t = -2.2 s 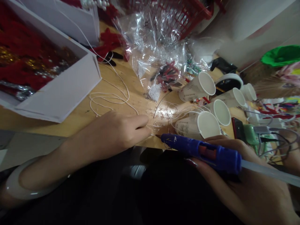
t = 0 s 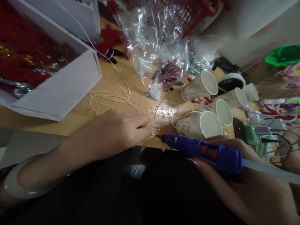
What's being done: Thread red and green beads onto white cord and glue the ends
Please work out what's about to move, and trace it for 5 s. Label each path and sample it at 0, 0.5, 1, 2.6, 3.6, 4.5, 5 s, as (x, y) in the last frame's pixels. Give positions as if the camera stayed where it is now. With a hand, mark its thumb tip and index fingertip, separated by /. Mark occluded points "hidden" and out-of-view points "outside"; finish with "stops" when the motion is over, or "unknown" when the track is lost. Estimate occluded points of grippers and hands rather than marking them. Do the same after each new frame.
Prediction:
blue hot glue gun: (204, 151) (208, 151) (201, 153) outside (255, 137) stops
white cord: (117, 99) (118, 99) (118, 99) (124, 101) (136, 113) (207, 126) (218, 132)
left hand: (138, 126)/(143, 133) (138, 126)/(142, 133) (138, 128)/(141, 134) (146, 133)/(152, 137) (146, 128)/(154, 132) (191, 124)/(217, 127) (203, 123)/(214, 132)
right hand: (196, 156)/(202, 151) (200, 156)/(206, 152) (197, 158)/(204, 150) outside (258, 207)/(256, 197) (213, 126)/(209, 137) (233, 133)/(218, 148)

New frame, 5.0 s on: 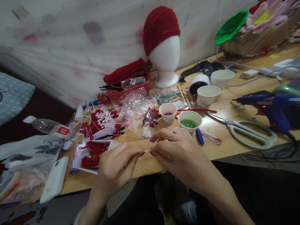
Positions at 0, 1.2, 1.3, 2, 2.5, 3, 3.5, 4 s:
white cord: (147, 151) (156, 148) (156, 148) (155, 144) (160, 149) (163, 148) (163, 148) (142, 141)
left hand: (137, 152)/(143, 153) (149, 150)/(153, 150) (149, 150)/(153, 150) (142, 147)/(148, 147) (154, 150)/(159, 151) (156, 151)/(162, 152) (156, 148)/(162, 150) (127, 138)/(131, 141)
right hand: (156, 147)/(154, 157) (163, 143)/(158, 149) (163, 143)/(158, 150) (171, 138)/(171, 146) (165, 146)/(164, 150) (172, 145)/(162, 151) (177, 147)/(165, 154) (149, 144)/(153, 154)

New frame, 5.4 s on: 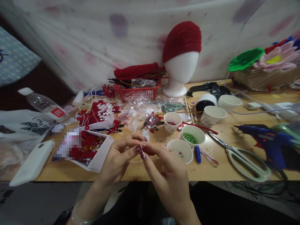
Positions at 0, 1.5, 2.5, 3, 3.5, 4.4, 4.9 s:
white cord: (140, 155) (131, 158) (128, 160) (126, 160) (124, 161) (147, 140) (148, 143)
left hand: (142, 147)/(141, 146) (126, 146)/(123, 155) (104, 211)/(101, 219) unknown
right hand: (145, 154)/(141, 144) (141, 162)/(135, 160) unknown

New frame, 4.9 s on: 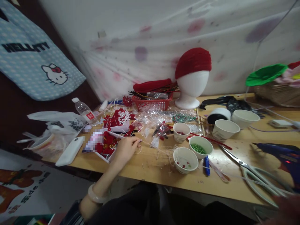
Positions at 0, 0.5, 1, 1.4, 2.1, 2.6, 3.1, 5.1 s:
white cord: (157, 149) (150, 153) (139, 146) (137, 147) (137, 151) (138, 150) (143, 157) (156, 158)
left hand: (138, 140)/(140, 145) (136, 140)/(137, 142) (128, 137)/(132, 136) (120, 145)/(122, 143) (120, 147)/(121, 142) (125, 138)/(128, 132) (157, 136)/(152, 141) (159, 124)/(157, 138)

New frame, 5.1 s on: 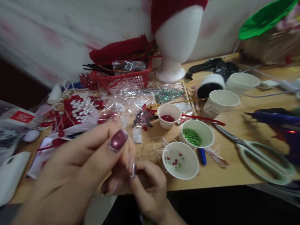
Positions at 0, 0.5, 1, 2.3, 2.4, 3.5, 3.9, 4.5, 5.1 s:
white cord: (136, 172) (126, 163) (127, 160) (122, 159) (123, 161) (106, 159) (101, 159) (115, 155) (117, 169)
left hand: (122, 129)/(122, 162) (126, 153)/(128, 156) (128, 153)/(131, 155) (122, 161)/(127, 155) (122, 163)/(127, 156) unknown
right hand: (128, 172)/(124, 176) (127, 170)/(123, 174) (127, 166)/(124, 169) (126, 166)/(118, 161) (127, 165)/(118, 161) (122, 170)/(118, 171) (139, 157)/(134, 156) (132, 165)/(131, 145) (124, 171)/(121, 177)

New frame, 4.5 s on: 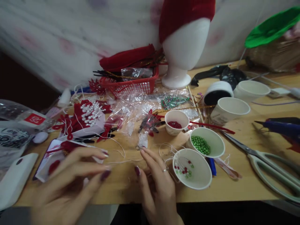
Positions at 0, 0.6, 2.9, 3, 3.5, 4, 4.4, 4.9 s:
white cord: (124, 162) (126, 178) hidden hidden hidden (121, 168) (137, 164) (119, 162)
small red bead: hidden hidden hidden hidden (182, 88) (110, 187) (131, 163) (133, 168)
right hand: (140, 174)/(140, 153) (133, 180)/(129, 186) unknown

